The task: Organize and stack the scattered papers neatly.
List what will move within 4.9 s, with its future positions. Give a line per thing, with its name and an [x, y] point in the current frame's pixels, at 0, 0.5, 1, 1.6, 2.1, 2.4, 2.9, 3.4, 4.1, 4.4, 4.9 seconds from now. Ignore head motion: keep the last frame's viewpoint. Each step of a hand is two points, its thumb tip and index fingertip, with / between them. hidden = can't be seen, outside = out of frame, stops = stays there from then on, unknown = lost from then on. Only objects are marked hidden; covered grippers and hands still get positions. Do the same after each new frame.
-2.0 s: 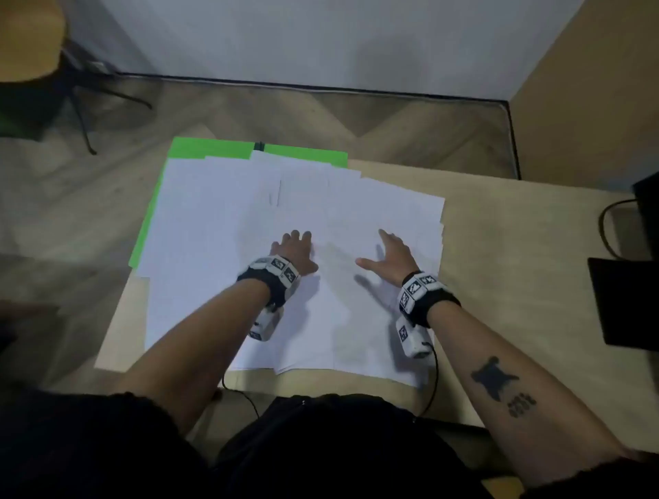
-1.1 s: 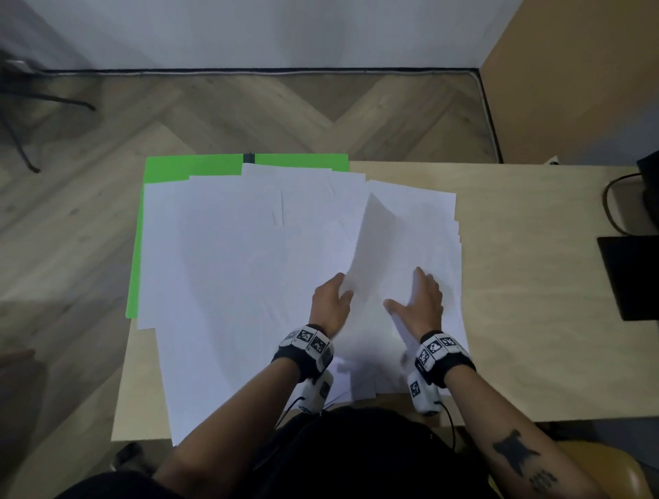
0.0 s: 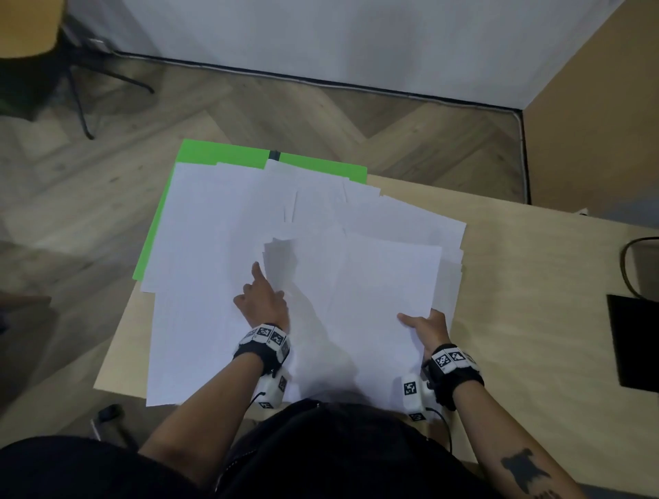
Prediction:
stack of white paper sheets: [381, 319] [375, 321] [379, 325] [357, 305] [374, 315] [381, 321] [379, 322] stops
left hand: [277, 292]/[257, 268] [251, 263]/[256, 250] [278, 159]/[278, 172] [311, 260]/[315, 250] [344, 284]/[339, 276] [290, 279]/[257, 255] [267, 272]/[259, 263] [316, 186]/[300, 167] [362, 298]/[341, 285] [312, 270]/[285, 258] [295, 274]/[294, 280]
right hand: [397, 317]/[407, 310] [403, 313]/[410, 308] [401, 313]/[418, 305] [411, 290]/[410, 299] [385, 305]/[398, 304] [406, 319]/[412, 314] [406, 317]/[416, 310] [405, 318]/[411, 311] [399, 307]/[406, 306] [395, 313]/[407, 311] [396, 313]/[416, 311]

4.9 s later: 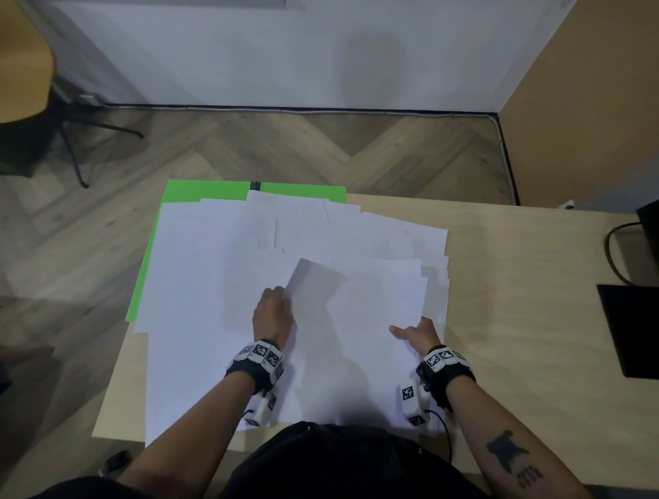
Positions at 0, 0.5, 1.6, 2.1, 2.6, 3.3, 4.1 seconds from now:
left hand: [283, 299]/[282, 305] [271, 173]/[267, 171] [283, 300]/[241, 280] [257, 311]/[237, 294] [257, 192]/[254, 190] [329, 309]/[322, 302] [215, 304]/[175, 304]
right hand: [388, 327]/[409, 322] [390, 324]/[416, 321] [389, 324]/[400, 323] [386, 320]/[410, 321] [388, 321]/[410, 322] [391, 312]/[399, 319] [400, 326]/[412, 321]

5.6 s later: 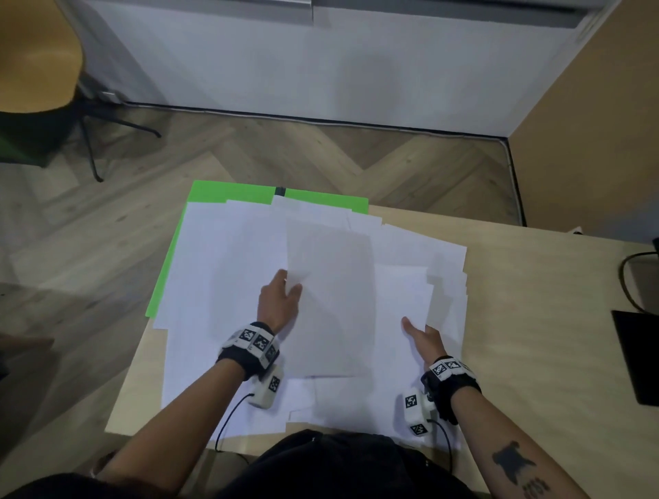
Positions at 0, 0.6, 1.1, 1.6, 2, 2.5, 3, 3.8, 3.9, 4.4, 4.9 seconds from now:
stack of white paper sheets: [369, 342] [372, 345] [375, 340] [371, 344] [369, 344] [368, 347] [367, 316] [371, 336] [369, 331] [378, 272] [416, 220]
left hand: [299, 283]/[296, 284] [318, 318]/[308, 301] [242, 312]/[200, 319] [226, 320]/[204, 295] [221, 304]/[219, 305] [313, 252]/[307, 247] [334, 242]/[330, 238] [338, 338]/[323, 314] [331, 328]/[312, 305] [332, 299]/[330, 273] [358, 267]/[358, 238]
right hand: [406, 319]/[411, 322] [396, 341]/[405, 331] [398, 339]/[411, 329] [395, 338]/[409, 327] [394, 338]/[410, 328] [396, 339]/[409, 331] [406, 337]/[403, 335] [391, 338]/[400, 331] [392, 337]/[398, 327] [422, 307]/[426, 291] [463, 282]/[475, 261]

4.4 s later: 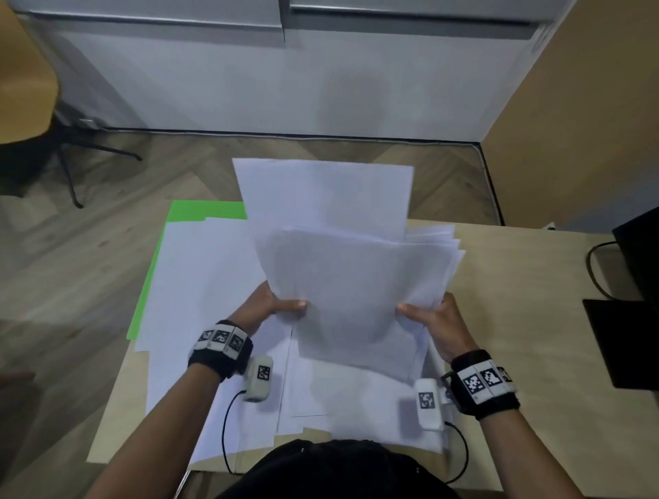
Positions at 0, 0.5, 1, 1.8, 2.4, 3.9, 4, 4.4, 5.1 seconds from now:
stack of white paper sheets: [352, 278] [381, 225] [379, 285] [374, 302] [369, 308] [368, 298] stops
left hand: [309, 307]/[307, 282] [329, 273]/[327, 246] [332, 287]/[334, 267] [343, 304]/[342, 282] [334, 303]/[331, 283] [329, 294]/[325, 271] [328, 296]/[323, 274] [335, 297]/[323, 280] [329, 321]/[327, 307]
right hand: [394, 307]/[400, 293] [431, 281]/[440, 260] [416, 296]/[428, 277] [400, 306]/[409, 284] [398, 308]/[402, 289] [402, 295]/[415, 279] [401, 298]/[412, 284] [404, 296]/[417, 283] [383, 317]/[392, 301]

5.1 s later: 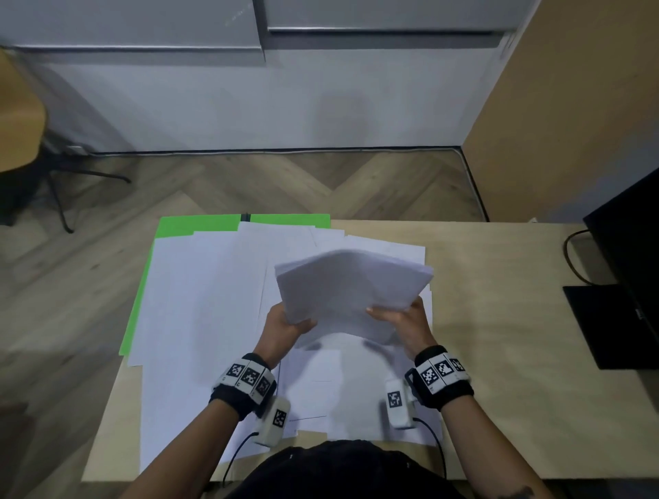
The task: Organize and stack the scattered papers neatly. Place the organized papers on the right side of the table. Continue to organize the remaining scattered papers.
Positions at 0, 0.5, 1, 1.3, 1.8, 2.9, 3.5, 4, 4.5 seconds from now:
stack of white paper sheets: [350, 293] [349, 297] [351, 295] [359, 291] [417, 296] [513, 338] stops
left hand: [316, 321]/[314, 307] [303, 325]/[310, 314] [289, 316]/[293, 314] [294, 310]/[299, 308] [359, 307]/[359, 303] [470, 337]/[469, 331] [468, 329]/[471, 326] [432, 334]/[410, 313] [293, 320]/[271, 300]
right hand: [367, 312]/[374, 296] [371, 314]/[377, 308] [396, 314]/[397, 311] [406, 311]/[407, 306] [465, 300]/[469, 284] [560, 338]/[557, 325] [559, 335]/[550, 336] [497, 322]/[513, 307] [344, 321]/[357, 295]

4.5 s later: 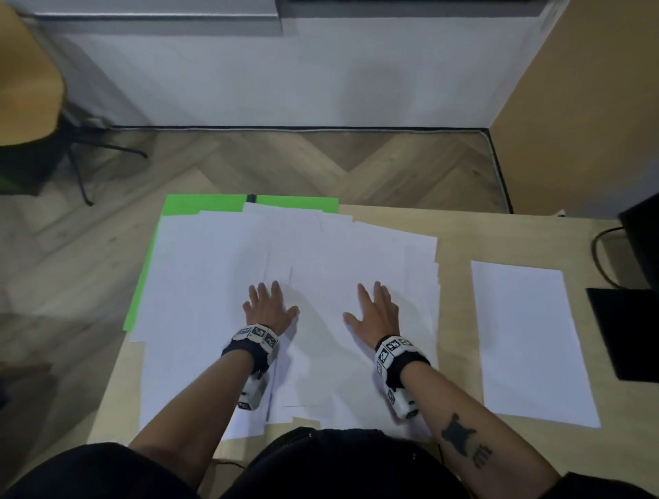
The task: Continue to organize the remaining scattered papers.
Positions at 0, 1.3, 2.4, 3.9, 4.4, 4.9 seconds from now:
thin stack of white paper sheets: [278, 319] [242, 310] [278, 307] [287, 268] [301, 255] [289, 294]
left hand: [295, 306]/[275, 285] [221, 303]/[192, 299] [188, 281]/[187, 273] [252, 269]/[254, 260] [267, 271]/[270, 259] [260, 280]/[261, 283]
right hand: [347, 311]/[363, 285] [277, 302]/[284, 305] [330, 309]/[339, 315] [317, 271]/[315, 262] [324, 271]/[329, 253] [344, 290]/[341, 283]

